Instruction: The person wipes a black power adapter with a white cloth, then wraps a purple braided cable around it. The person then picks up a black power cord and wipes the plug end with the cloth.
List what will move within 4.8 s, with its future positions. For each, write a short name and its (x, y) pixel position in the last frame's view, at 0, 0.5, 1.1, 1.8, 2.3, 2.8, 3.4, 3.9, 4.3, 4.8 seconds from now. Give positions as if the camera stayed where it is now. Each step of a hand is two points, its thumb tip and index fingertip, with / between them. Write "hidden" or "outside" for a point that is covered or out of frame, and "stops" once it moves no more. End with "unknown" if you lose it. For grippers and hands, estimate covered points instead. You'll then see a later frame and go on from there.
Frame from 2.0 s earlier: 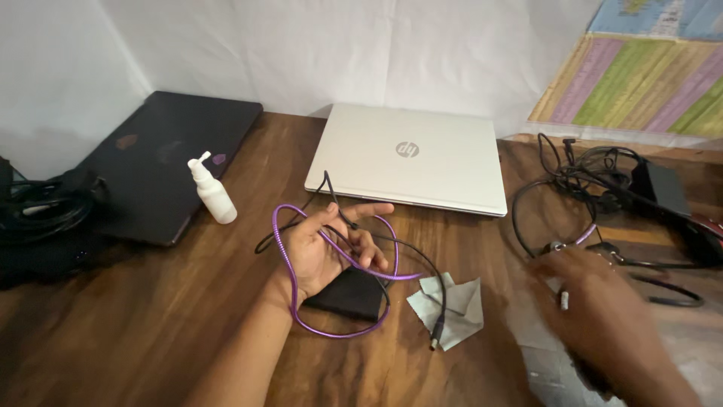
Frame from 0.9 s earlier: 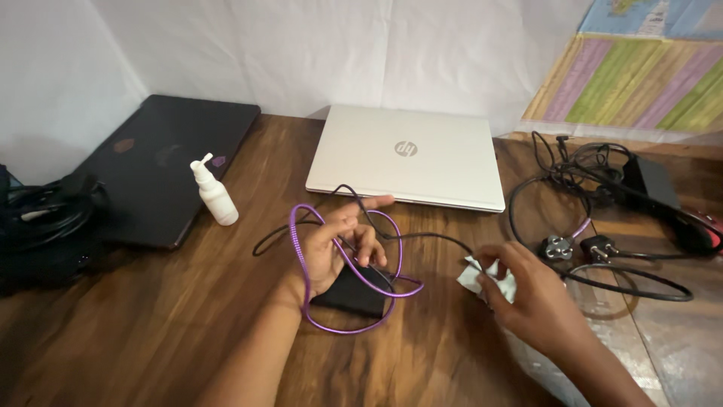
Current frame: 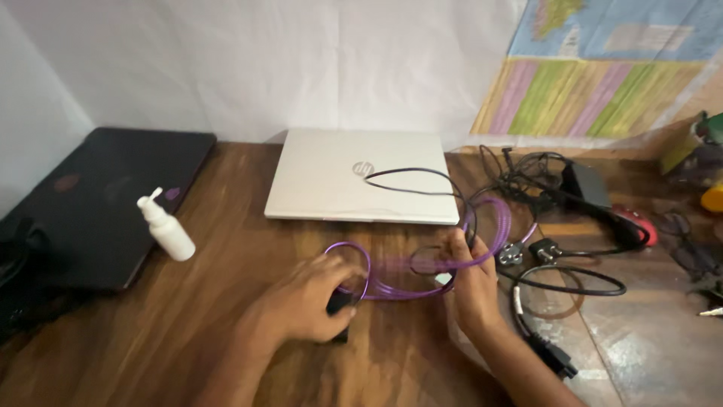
black power adapter: (340, 312) (347, 302) (306, 273) (331, 276) (345, 258) (270, 230) (272, 234) (294, 257) (297, 274) (312, 284)
purple braided cable: (424, 277) (435, 249) (399, 267) (414, 292) (417, 297) (379, 304) (393, 312) (408, 315) (404, 316) (392, 329)
white cleaning cloth: (444, 276) (444, 276) (444, 276) (444, 276) (444, 276) (444, 276) (444, 276) (449, 273) (477, 230) (320, 268)
left hand: (357, 313)/(364, 269) (345, 336)/(351, 289) (321, 261)/(337, 239) (323, 245)/(353, 228) (351, 267)/(382, 240) (243, 217)/(312, 206) (241, 214)/(318, 202) (273, 220)/(342, 237) (323, 243)/(339, 251) (324, 247)/(357, 246)
right hand: (461, 234)/(448, 239) (459, 247)/(446, 239) (432, 265)/(474, 209) (370, 307)/(361, 269) (373, 300)/(366, 273) (369, 302)/(361, 303) (394, 278)/(386, 269) (455, 259)/(450, 249) (518, 211)/(508, 213) (362, 223)/(356, 221)

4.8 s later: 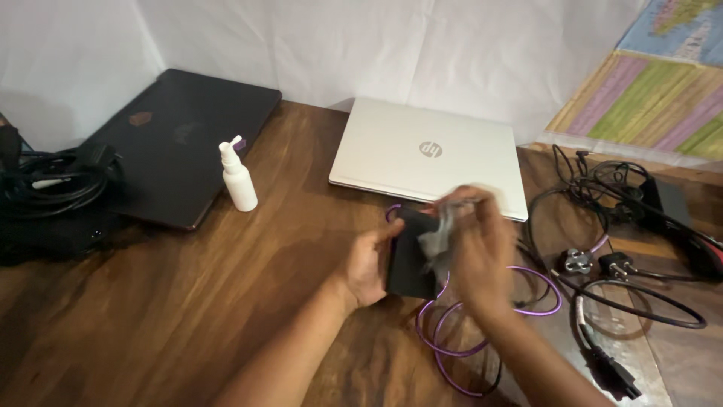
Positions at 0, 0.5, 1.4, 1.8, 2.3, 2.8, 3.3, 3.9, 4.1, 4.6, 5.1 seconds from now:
black power adapter: (412, 254) (414, 258) (407, 267) (405, 238) (409, 250) (417, 258) (419, 253) (422, 255) (425, 253) (429, 246) (410, 223)
purple braided cable: (458, 314) (466, 314) (503, 292) (502, 287) (513, 289) (531, 280) (532, 279) (535, 275) (531, 278) (472, 289) (454, 304)
white cleaning cloth: (441, 240) (440, 225) (438, 215) (438, 210) (431, 210) (450, 220) (454, 215) (458, 216) (456, 219) (470, 214) (431, 237)
left hand: (398, 221)/(431, 226) (408, 228)/(433, 240) (404, 230)/(440, 229) (417, 242)/(438, 223) (400, 215)/(431, 223) (417, 222)/(450, 241) (421, 218)/(449, 221) (434, 231)/(451, 226) (444, 246)/(450, 229) (425, 228)/(437, 230) (405, 208)/(413, 209)
right hand: (459, 203)/(448, 200) (420, 261)/(452, 199) (390, 285)/(415, 210) (431, 257)/(458, 193) (439, 263)/(430, 222) (455, 239)/(456, 219) (454, 236)/(457, 216) (457, 235)/(460, 225) (454, 238)/(454, 218) (469, 232)/(465, 223) (437, 261)/(427, 241)

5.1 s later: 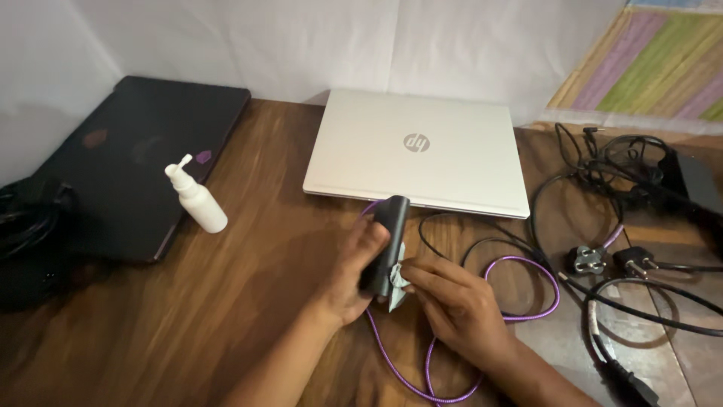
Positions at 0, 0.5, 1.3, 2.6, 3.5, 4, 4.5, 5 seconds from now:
black power adapter: (385, 245) (389, 255) (399, 291) (409, 260) (396, 289) (389, 272) (395, 289) (399, 285)
purple braided cable: (441, 339) (437, 359) (434, 358) (428, 372) (436, 347) (427, 378) (436, 347) (428, 356)
white cleaning cloth: (398, 280) (399, 280) (444, 276) (375, 303) (425, 260) (375, 324) (427, 256) (418, 285)
left hand: (376, 230)/(390, 225) (367, 240)/(400, 242) (389, 279)/(428, 278) (368, 256)/(382, 286) (375, 256)/(409, 255) (373, 236)/(406, 264) (402, 263)/(421, 263) (396, 265)/(412, 256)
right hand: (418, 288)/(404, 268) (418, 293)/(401, 271) (458, 263)/(461, 255) (405, 313)/(394, 294) (446, 270)/(451, 256) (404, 327)/(400, 313) (440, 272)/(449, 251) (440, 296)/(443, 278)

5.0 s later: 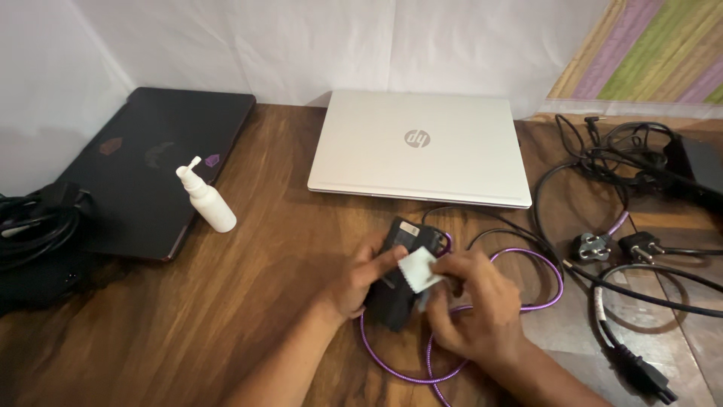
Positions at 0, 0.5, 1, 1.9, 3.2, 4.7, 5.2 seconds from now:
purple braided cable: (432, 339) (440, 327) stops
white cleaning cloth: (419, 269) (461, 238) (459, 230) (451, 233) (459, 227) (446, 230) (463, 229)
left hand: (398, 252)/(415, 245) (409, 258)/(424, 248) (414, 261)/(426, 248) (418, 264)/(426, 251) (420, 259)/(420, 238) (426, 264)/(427, 241) (425, 259)/(426, 236)
right hand: (441, 280)/(443, 261) (479, 247)/(481, 241) (461, 248)/(469, 239) (459, 249)/(460, 235) (458, 253)/(462, 237) (466, 244)/(465, 227) (464, 245)/(480, 218)

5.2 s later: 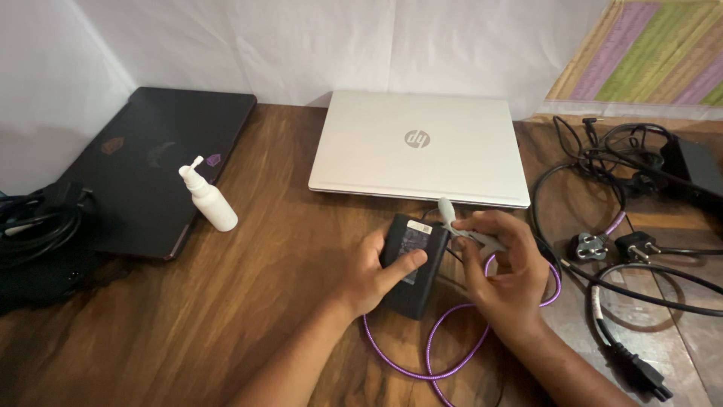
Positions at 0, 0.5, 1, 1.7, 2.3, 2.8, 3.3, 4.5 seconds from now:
black power adapter: (411, 266) (395, 249) (399, 263) (402, 266) (400, 261) (403, 259) (402, 253) (406, 254)
white cleaning cloth: (461, 226) (436, 241) (450, 242) (452, 272) (455, 289) (452, 281) (480, 268) (460, 280)
left hand: (424, 255)/(425, 233) (398, 235)/(407, 240) (401, 246)/(412, 236) (423, 291)/(419, 254) (424, 279)/(419, 243) (431, 277)/(417, 241) (432, 267)/(414, 234) (431, 269)/(417, 238)
right hand: (462, 242)/(478, 215) (440, 261)/(447, 243) (450, 246)/(450, 231) (444, 273)/(455, 249) (446, 254)/(445, 228) (446, 247)/(447, 234) (450, 245)/(451, 236) (458, 243)/(454, 239)

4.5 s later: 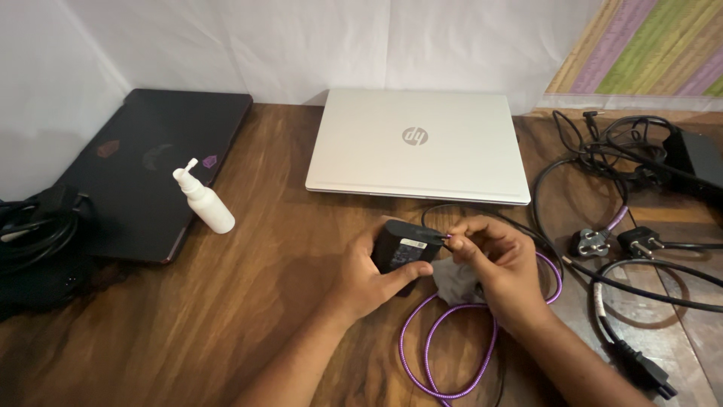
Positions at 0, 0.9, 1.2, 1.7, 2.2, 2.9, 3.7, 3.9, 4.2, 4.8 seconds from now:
black power adapter: (404, 254) (406, 254) (405, 255) (399, 252) (388, 250) (389, 241) (386, 252) (380, 253) (359, 252) (381, 260)
purple braided cable: (446, 314) (447, 315) (448, 315) (449, 315) (445, 317) (440, 327) (486, 312) (486, 313) (489, 308) (493, 314)
white cleaning cloth: (456, 282) (456, 282) (456, 282) (456, 282) (456, 282) (438, 286) (371, 300) (371, 301) (379, 299) (383, 303)
left hand: (430, 269)/(415, 238) (430, 268)/(415, 239) (431, 267)/(416, 237) (419, 256)/(413, 237) (407, 245)/(405, 231) (385, 229)/(407, 215) (355, 233)/(413, 207) (350, 231)/(413, 204) (325, 217)/(385, 207) (361, 246)/(418, 212)
right hand: (457, 242)/(453, 238) (459, 233)/(450, 248) (455, 237)/(448, 250) (446, 249)/(443, 237) (445, 255)/(437, 223) (444, 307)/(442, 273) (404, 312)/(382, 289) (407, 314)/(384, 290) (416, 313)/(391, 289) (412, 316)/(384, 291)

